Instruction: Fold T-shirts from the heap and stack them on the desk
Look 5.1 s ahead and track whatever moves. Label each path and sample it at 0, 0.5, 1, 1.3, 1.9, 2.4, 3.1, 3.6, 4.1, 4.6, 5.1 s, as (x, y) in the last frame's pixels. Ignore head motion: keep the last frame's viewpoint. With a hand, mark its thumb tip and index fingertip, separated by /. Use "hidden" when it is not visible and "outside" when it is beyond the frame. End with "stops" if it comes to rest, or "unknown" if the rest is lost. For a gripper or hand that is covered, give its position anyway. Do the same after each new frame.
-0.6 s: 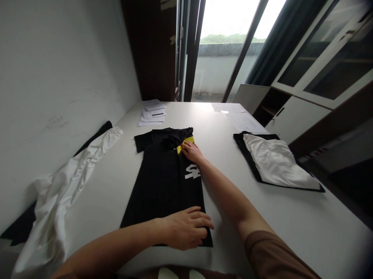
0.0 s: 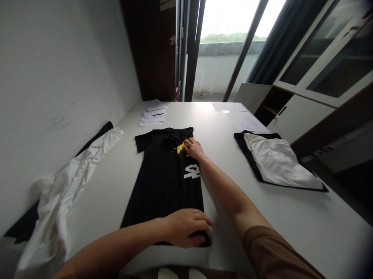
left hand: (203, 240)/(208, 239) (205, 246)/(210, 238) (203, 262)/(206, 241) (200, 248)/(201, 237) (196, 218)/(190, 218) (145, 154)/(142, 150) (150, 147)/(147, 142) (153, 139)/(150, 132) (182, 154)/(184, 145) (179, 165)/(183, 158) (158, 179)/(159, 170)
right hand: (183, 146)/(184, 141) (183, 141)/(187, 135) (184, 147)/(183, 144) (184, 154)/(183, 148) (180, 160)/(182, 151) (181, 161)/(178, 153) (181, 161)/(179, 154) (181, 161)/(179, 154) (185, 156)/(183, 154) (187, 154)/(186, 153) (181, 160)/(179, 152)

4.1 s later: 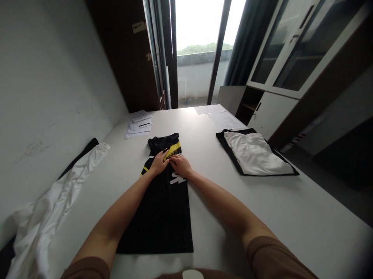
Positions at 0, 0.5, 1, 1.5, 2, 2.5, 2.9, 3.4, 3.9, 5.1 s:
left hand: (168, 160)/(169, 151) (166, 172)/(170, 164) (146, 189)/(147, 179) (140, 188)/(142, 187) (133, 196)/(135, 194) (138, 200)/(136, 201) (149, 202)/(145, 204) (159, 232)/(168, 231) (164, 217)/(171, 207) (164, 215)/(171, 205)
right hand: (170, 162)/(168, 160) (173, 159)/(171, 159) (168, 166)/(165, 158) (164, 149)/(167, 142) (168, 142)/(169, 142) (173, 149)/(173, 148) (161, 165)/(159, 164) (164, 161)/(162, 159) (173, 152)/(171, 150) (168, 134)/(168, 134)

